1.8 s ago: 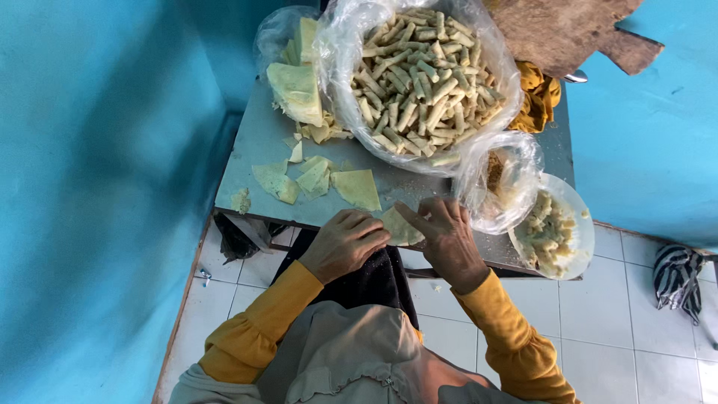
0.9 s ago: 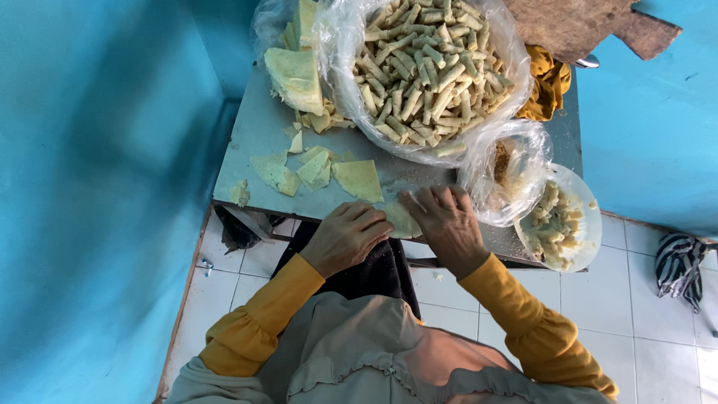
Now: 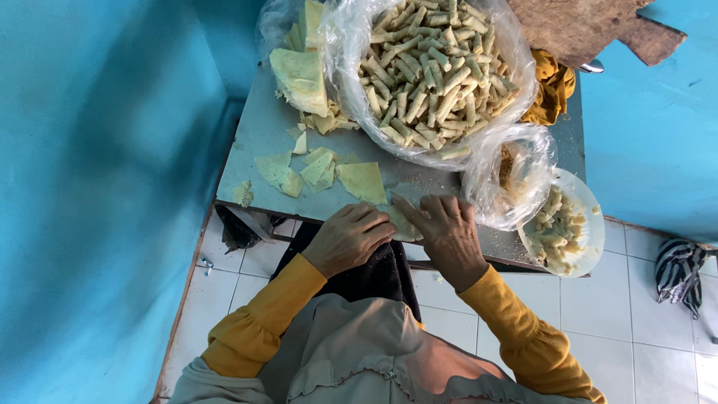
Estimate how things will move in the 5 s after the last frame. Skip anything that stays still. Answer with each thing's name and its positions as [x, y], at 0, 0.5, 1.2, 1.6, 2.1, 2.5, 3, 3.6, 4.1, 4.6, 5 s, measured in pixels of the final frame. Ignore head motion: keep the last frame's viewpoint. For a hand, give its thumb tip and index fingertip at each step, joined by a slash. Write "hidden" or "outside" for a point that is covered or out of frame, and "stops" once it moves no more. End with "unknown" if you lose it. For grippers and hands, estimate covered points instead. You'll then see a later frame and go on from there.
thin pale pastry wrapper: [403, 223] [399, 221] [400, 217] [401, 218] [399, 211] [399, 218] [402, 217] [403, 216] [400, 216] [399, 207] [399, 206]
left hand: [389, 241]/[390, 231] [387, 240]/[388, 230] [381, 236]/[381, 224] [384, 238]/[383, 227] [387, 235]/[384, 227] [386, 233]/[381, 228] [389, 238]/[394, 226] [390, 220]/[395, 213] [396, 219]/[389, 214] [384, 221]/[385, 214] [388, 232]/[390, 213]
right hand: [424, 227]/[398, 197] [426, 232]/[409, 196] [490, 151]/[489, 137] [506, 145]/[516, 133] [411, 233]/[402, 222] [430, 231]/[423, 221] [424, 230]/[421, 211] [402, 213]/[418, 174] [404, 215]/[400, 178] [411, 212]/[412, 192] [410, 218]/[408, 194]

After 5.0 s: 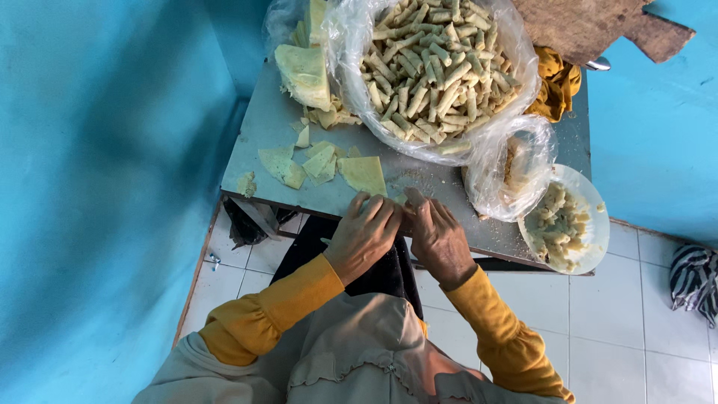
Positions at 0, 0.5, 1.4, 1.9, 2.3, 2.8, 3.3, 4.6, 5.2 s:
thin pale pastry wrapper: hidden hidden [367, 168] [394, 167] [460, 161] [396, 211] [425, 194] [406, 222] [403, 220]
left hand: [391, 229]/[393, 210] [394, 200]/[386, 159] [347, 174]/[352, 163] [374, 189]/[374, 182] [374, 181]/[368, 157] [405, 199]/[401, 203] [404, 200]/[414, 193] [383, 235]/[392, 225] [383, 235]/[386, 227]
right hand: [413, 216]/[411, 191] [425, 206]/[420, 168] [376, 172]/[383, 147] [427, 151]/[433, 130] [487, 146]/[489, 115] [408, 222]/[417, 171] [445, 191]/[448, 169] [433, 233]/[397, 204] [480, 227]/[452, 211]

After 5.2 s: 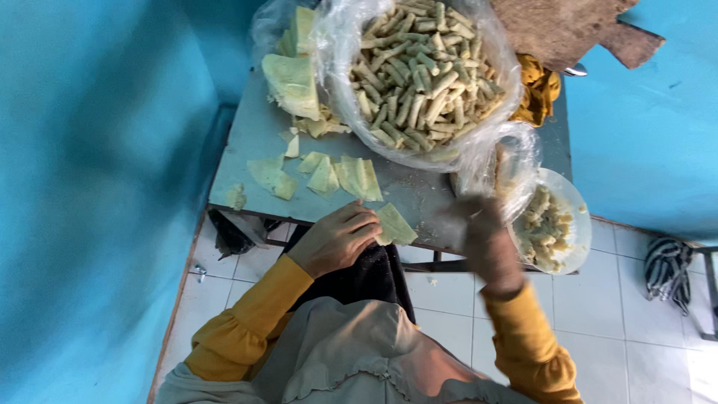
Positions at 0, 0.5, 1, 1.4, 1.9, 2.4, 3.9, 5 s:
thin pale pastry wrapper: [394, 226] [392, 225] [391, 225] [388, 218] [389, 220] [390, 220] [388, 212] [390, 198]
left hand: [374, 241]/[377, 233] [373, 243]/[373, 233] [373, 243]/[369, 236] [380, 240]/[374, 229] [377, 232]/[372, 227] [378, 243]/[382, 234] [375, 229]/[378, 218] [376, 204]/[363, 168]
right hand: [470, 231]/[442, 215] [484, 160]/[487, 150] [449, 180]/[450, 188] [404, 237]/[395, 224] [409, 236]/[409, 226] [409, 236]/[406, 220] [399, 223]/[397, 202] [408, 216]/[403, 180]

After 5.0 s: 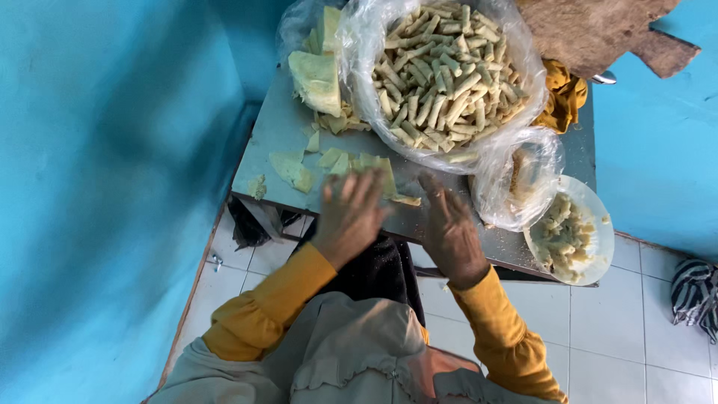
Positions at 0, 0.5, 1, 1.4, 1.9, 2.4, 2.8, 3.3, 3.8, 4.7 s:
thin pale pastry wrapper: hidden [380, 176] [388, 169] [445, 172] [419, 225] [420, 238] [424, 193] [409, 214] [407, 216] [403, 216]
left hand: [391, 204]/[380, 168] [365, 194]/[363, 170] [369, 195]/[369, 185] [370, 192]/[369, 185] [406, 218]/[406, 210] [409, 231]/[406, 236] [412, 197]/[412, 189] [390, 243]/[400, 222] [390, 245]/[397, 220] [392, 243]/[397, 227]
right hand: [422, 219]/[419, 182] [422, 171]/[414, 151] [417, 170]/[419, 144] [471, 165]/[480, 141] [428, 211]/[434, 174] [431, 218]/[422, 190] [442, 196]/[446, 170] [550, 250]/[547, 222] [531, 271]/[531, 247] [422, 223]/[410, 190]

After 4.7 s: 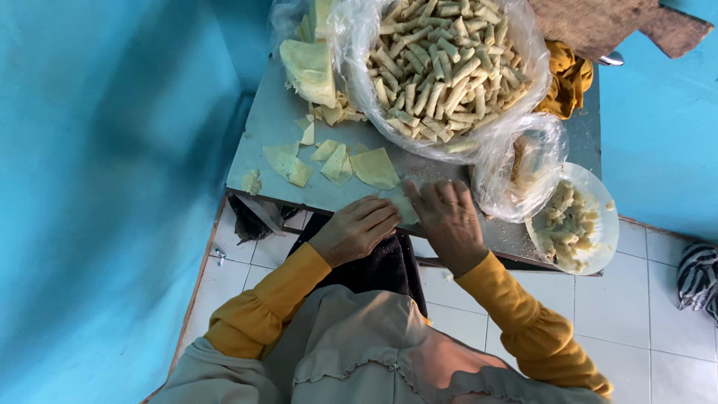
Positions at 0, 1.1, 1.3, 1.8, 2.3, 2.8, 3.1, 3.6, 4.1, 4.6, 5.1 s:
torn wrapper scrap: [337, 164] [357, 152] [358, 149] [347, 124] [366, 130] [417, 186] [400, 204] [404, 208] [404, 208] [404, 208] hidden
left hand: [394, 233]/[397, 218] [370, 160]/[363, 154] [350, 144]/[351, 140] [322, 110]/[331, 108] [365, 142]/[361, 151] [321, 149]/[322, 126] [308, 144]/[315, 135] [382, 227]/[385, 215] [375, 226]/[381, 215] [382, 227]/[388, 212] [383, 211]/[378, 204]
right hand: [423, 212]/[411, 179] [370, 152]/[365, 102] [373, 142]/[371, 97] [365, 107]/[361, 77] [373, 121]/[373, 85] [423, 173]/[416, 140] [401, 212]/[396, 162] [418, 205]/[427, 160] [512, 154]/[517, 142] [509, 149]/[521, 128] [402, 207]/[405, 197]

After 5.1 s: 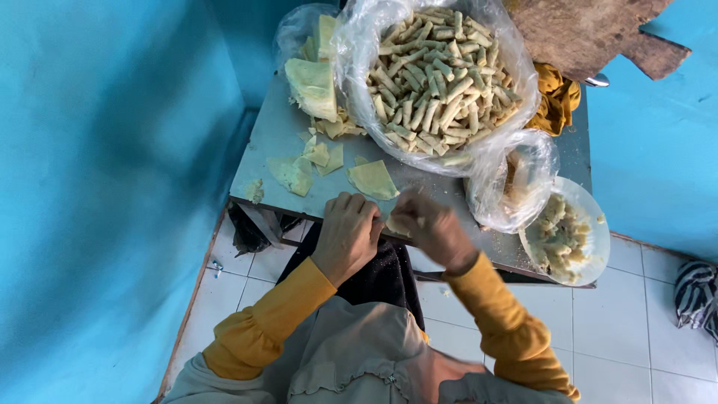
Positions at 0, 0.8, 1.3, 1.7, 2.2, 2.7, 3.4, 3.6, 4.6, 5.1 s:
thin pale pastry wrapper: [398, 223] [405, 221] [405, 221] [404, 219] [405, 219] [403, 215] [403, 212] [405, 205] [403, 208] [402, 200]
left hand: [381, 223]/[376, 216] [387, 221]/[388, 213] [396, 232]/[402, 220] [397, 234]/[397, 222] [394, 222]/[396, 215] [396, 218]/[393, 216] [393, 213]/[388, 211] [387, 216]/[389, 209] [387, 233]/[386, 209] [400, 233]/[397, 198]
right hand: [399, 219]/[403, 210] [432, 222]/[428, 195] [422, 231]/[414, 202] [416, 235]/[411, 204] [411, 218]/[414, 183] [406, 222]/[409, 189] [410, 217]/[412, 183] [412, 212]/[424, 188] [416, 238]/[413, 207] [420, 227]/[412, 192]

